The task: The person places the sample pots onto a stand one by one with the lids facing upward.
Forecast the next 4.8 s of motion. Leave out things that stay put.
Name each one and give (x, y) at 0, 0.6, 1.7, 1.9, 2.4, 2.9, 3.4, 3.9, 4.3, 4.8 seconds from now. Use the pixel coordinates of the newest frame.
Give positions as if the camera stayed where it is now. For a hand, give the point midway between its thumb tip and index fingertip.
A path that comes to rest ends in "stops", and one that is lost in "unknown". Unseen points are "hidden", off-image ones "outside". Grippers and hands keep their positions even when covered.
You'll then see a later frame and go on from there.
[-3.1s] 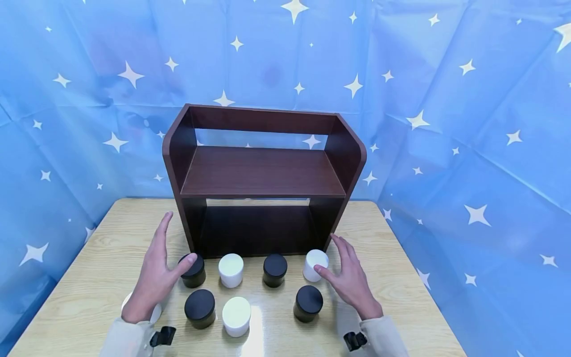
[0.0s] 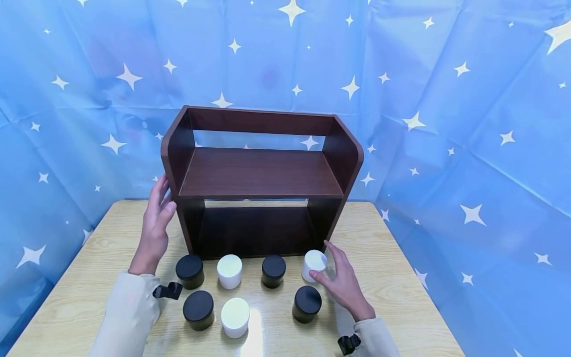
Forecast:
white sample pot: (314, 266) (314, 266) (314, 266) (314, 266) (314, 266) (313, 265) (314, 266) (314, 265) (314, 260) (314, 253)

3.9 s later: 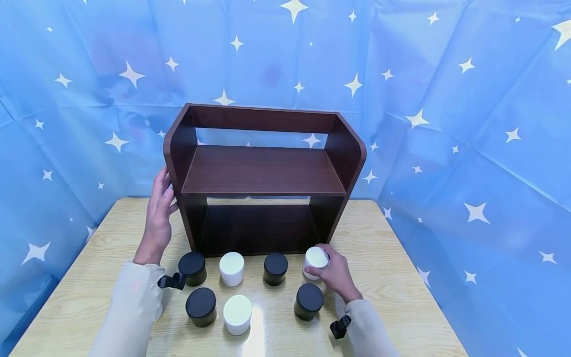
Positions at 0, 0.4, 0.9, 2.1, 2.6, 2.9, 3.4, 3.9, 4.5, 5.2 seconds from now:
white sample pot: (316, 263) (316, 258) (317, 252) (315, 235) (312, 227) (311, 223) (312, 207) (311, 184) (309, 169) (311, 159)
right hand: (317, 258) (319, 253) (319, 247) (317, 231) (313, 223) (311, 218) (313, 201) (312, 177) (312, 159) (314, 148)

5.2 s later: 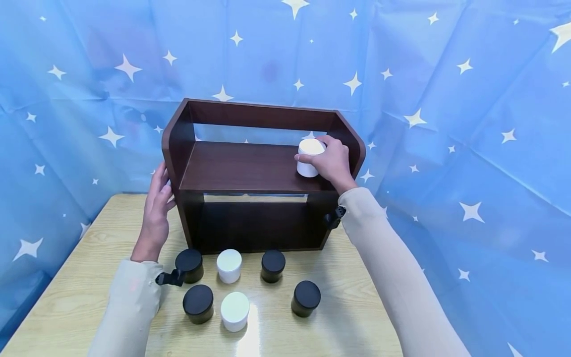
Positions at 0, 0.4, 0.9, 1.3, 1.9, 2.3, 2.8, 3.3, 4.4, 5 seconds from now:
white sample pot: (310, 158) (310, 154) (309, 152) (310, 151) (308, 148) (307, 145) stops
right hand: (314, 147) (313, 144) (313, 142) (314, 141) (313, 137) (314, 135) (315, 133) (316, 132) (320, 101) (313, 100)

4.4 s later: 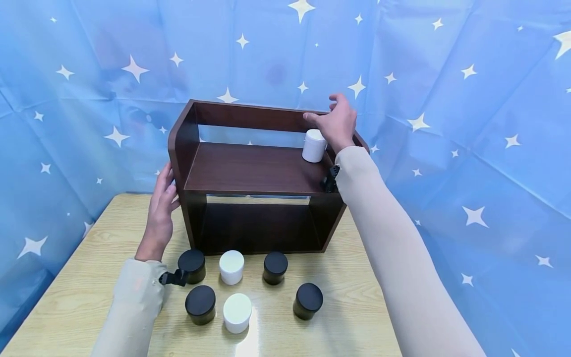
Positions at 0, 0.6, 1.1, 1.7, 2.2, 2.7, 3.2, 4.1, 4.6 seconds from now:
right hand: (325, 104) (318, 102) (313, 136) (311, 178) (313, 212) (317, 237) (310, 263) (307, 287) (306, 296)

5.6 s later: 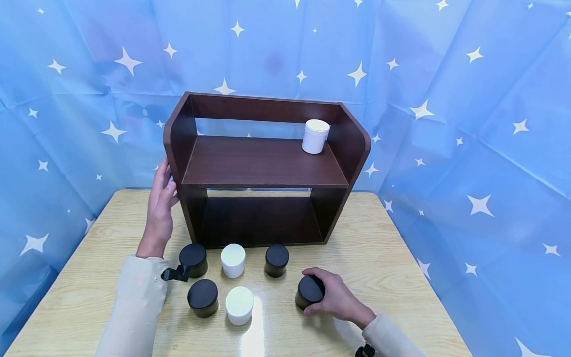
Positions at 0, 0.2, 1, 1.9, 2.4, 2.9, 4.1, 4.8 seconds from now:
black sample pot: (310, 293) (309, 292) (310, 292) (310, 287) (310, 280) (308, 274) (311, 249) (314, 235)
right hand: (310, 293) (310, 293) (310, 293) (310, 289) (309, 280) (308, 273) (312, 248) (312, 234)

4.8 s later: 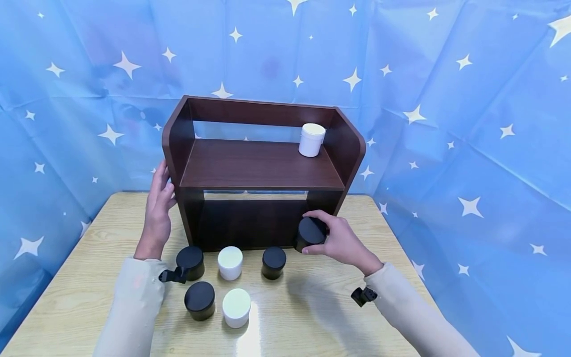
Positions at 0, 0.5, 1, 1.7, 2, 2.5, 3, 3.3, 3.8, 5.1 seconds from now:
black sample pot: (310, 235) (311, 224) (308, 213) (312, 192) (314, 179) (316, 162) (315, 160) (314, 159) (314, 157) (314, 154)
right hand: (309, 235) (310, 222) (307, 211) (312, 190) (315, 176) (318, 156) (317, 151) (318, 149) stops

